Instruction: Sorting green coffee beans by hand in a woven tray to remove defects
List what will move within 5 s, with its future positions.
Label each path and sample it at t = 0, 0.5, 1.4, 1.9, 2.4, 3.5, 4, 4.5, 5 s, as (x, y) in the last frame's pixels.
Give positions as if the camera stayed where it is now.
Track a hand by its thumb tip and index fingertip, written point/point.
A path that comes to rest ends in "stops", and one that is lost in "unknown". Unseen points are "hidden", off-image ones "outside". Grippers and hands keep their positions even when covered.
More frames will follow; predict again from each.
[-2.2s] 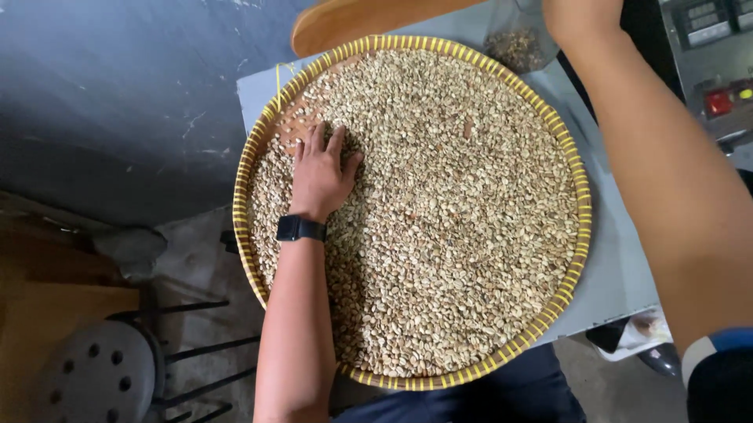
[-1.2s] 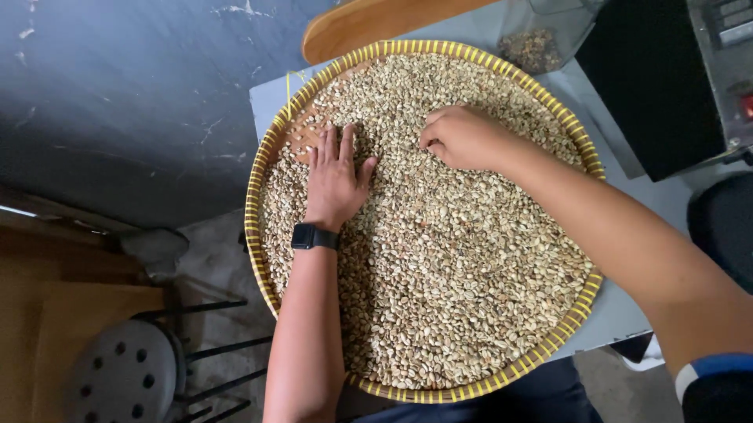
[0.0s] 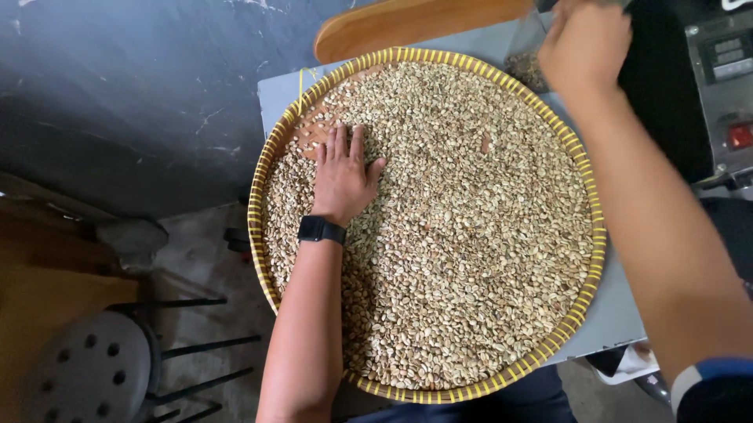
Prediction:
pile of green coffee beans: (431, 228) (428, 222) (423, 214) (425, 221) stops
left hand: (385, 157)/(360, 123) (485, 221)/(472, 158) (468, 206)/(486, 219) (394, 169)/(405, 164) (387, 168)/(382, 160) (388, 170)/(385, 152) (388, 172)/(387, 153) (375, 156)/(378, 171) (394, 164)/(389, 136)
right hand: (561, 17)/(559, 25) (479, 114)/(467, 109) (473, 119)/(464, 119) (466, 129)/(458, 128) (482, 167)/(474, 171) (457, 173)/(456, 182) (450, 180)/(454, 185) (503, 103)/(496, 105) (575, 20)/(581, 1)

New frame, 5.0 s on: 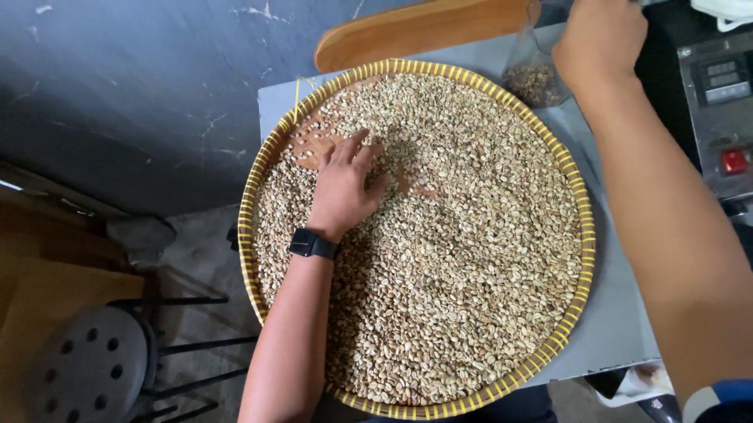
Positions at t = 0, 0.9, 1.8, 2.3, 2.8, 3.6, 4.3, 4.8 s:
left hand: (388, 176)/(383, 148) (369, 172)/(353, 149) (369, 170)/(347, 145) (395, 174)/(369, 147) (503, 282)/(503, 213) (392, 189)/(404, 171) (389, 178)/(387, 176) (410, 200)/(412, 198)
right hand: (576, 37)/(583, 18) (434, 132)/(425, 133) (429, 179)/(429, 184) (476, 183)/(472, 177) (487, 169)/(486, 163) (487, 170)/(484, 166) (485, 178)/(485, 173) (483, 186)/(478, 176)

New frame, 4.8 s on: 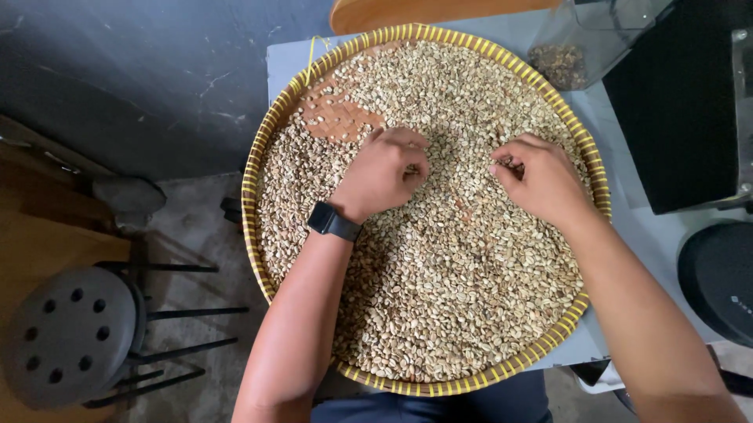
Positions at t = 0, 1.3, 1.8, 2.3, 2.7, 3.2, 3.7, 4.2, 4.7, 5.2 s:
pile of green coffee beans: (429, 213) (429, 213) (429, 213) (429, 213) (429, 213) (421, 227) (420, 217) (422, 216) (427, 221) (433, 218)
left hand: (421, 179)/(424, 177) (455, 180)/(455, 181) (480, 181)/(492, 165) (433, 165)/(435, 151) (404, 155)/(396, 127) (395, 146)/(382, 122) (361, 125)/(353, 110) (376, 137)/(350, 107) (403, 150)/(373, 115) (518, 250)/(504, 197)
right hand: (498, 171)/(494, 159) (476, 191)/(463, 179) (487, 166)/(482, 160) (625, 0)/outside (523, 181)/(521, 154) (387, 317)/(385, 253) (371, 202)/(389, 198) (424, 156)/(427, 114) (431, 272)/(416, 255) (475, 187)/(468, 167)

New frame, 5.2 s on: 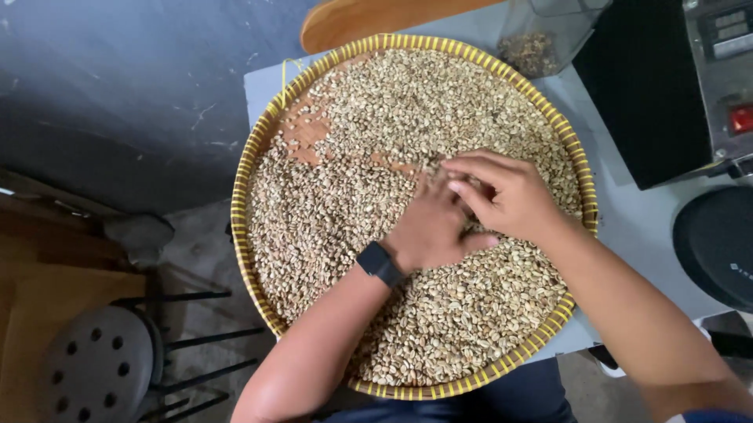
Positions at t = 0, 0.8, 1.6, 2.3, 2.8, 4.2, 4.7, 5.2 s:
left hand: (504, 242)/(487, 190) (410, 162)/(380, 123) (466, 131)/(424, 80) (507, 286)/(502, 213) (406, 268)/(377, 201) (377, 172)/(372, 167) (452, 162)/(459, 163) (431, 180)/(431, 176)
right hand: (452, 185)/(442, 167) (467, 167)/(458, 156) (463, 163)/(456, 157) (474, 153)/(470, 154) (466, 162)/(462, 159) (459, 171)/(451, 175) (462, 160)/(453, 150) (471, 155)/(468, 158)

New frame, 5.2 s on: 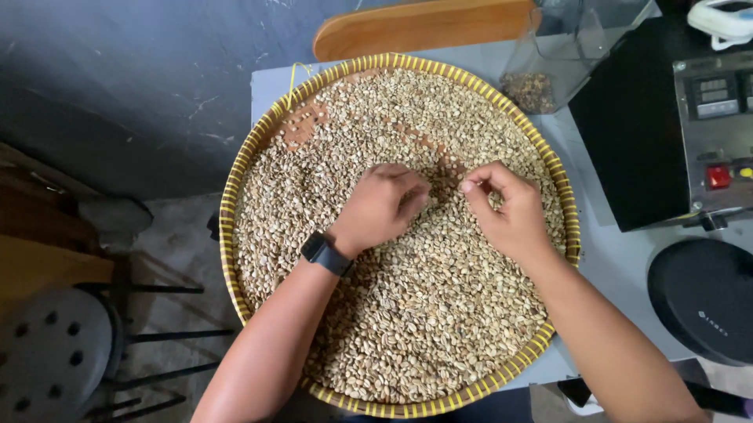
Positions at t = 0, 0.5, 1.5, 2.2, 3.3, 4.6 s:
left hand: (425, 201)/(425, 197) (384, 176)/(387, 174) (362, 164)/(359, 153) (368, 170)/(365, 153) (360, 171)/(356, 153) (359, 173)/(354, 156)
right hand: (466, 182)/(463, 184) (532, 95)/(529, 99) (405, 299)/(406, 224) (449, 263)/(478, 211) (472, 190)/(468, 193) (456, 193)/(457, 193)

